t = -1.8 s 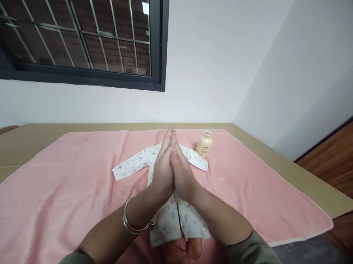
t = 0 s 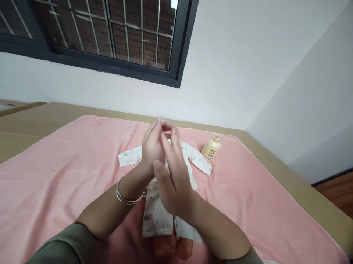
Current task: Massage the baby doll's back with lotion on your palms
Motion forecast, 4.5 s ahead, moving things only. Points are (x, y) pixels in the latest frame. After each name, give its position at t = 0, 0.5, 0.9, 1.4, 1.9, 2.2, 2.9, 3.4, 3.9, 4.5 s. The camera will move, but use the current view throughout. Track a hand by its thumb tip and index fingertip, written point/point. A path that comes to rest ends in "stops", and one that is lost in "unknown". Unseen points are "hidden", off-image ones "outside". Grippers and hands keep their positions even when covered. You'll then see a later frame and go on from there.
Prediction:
left hand: (158, 116)/(172, 123) (192, 138)/(206, 133) (150, 107)/(164, 109) (164, 140)/(166, 136) (167, 144)/(169, 138) (163, 144)/(166, 137) (164, 143)/(164, 138) (163, 144)/(163, 137) (161, 142)/(161, 136) (167, 144)/(168, 137)
right hand: (150, 162)/(158, 127) (200, 134)/(204, 116) (148, 163)/(143, 139) (167, 151)/(163, 143) (175, 152)/(173, 142) (181, 142)/(181, 137) (174, 148)/(172, 141) (175, 150)/(173, 141) (181, 151)/(178, 141) (174, 140)/(174, 137)

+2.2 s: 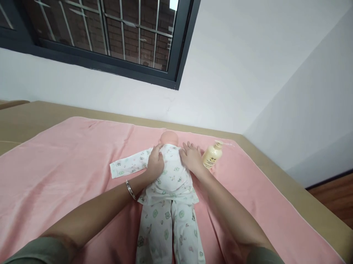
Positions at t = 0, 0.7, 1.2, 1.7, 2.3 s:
right hand: (180, 150)/(180, 144) (172, 157)/(170, 149) (174, 159)/(172, 149) (180, 160)/(177, 149) (173, 148)/(172, 143)

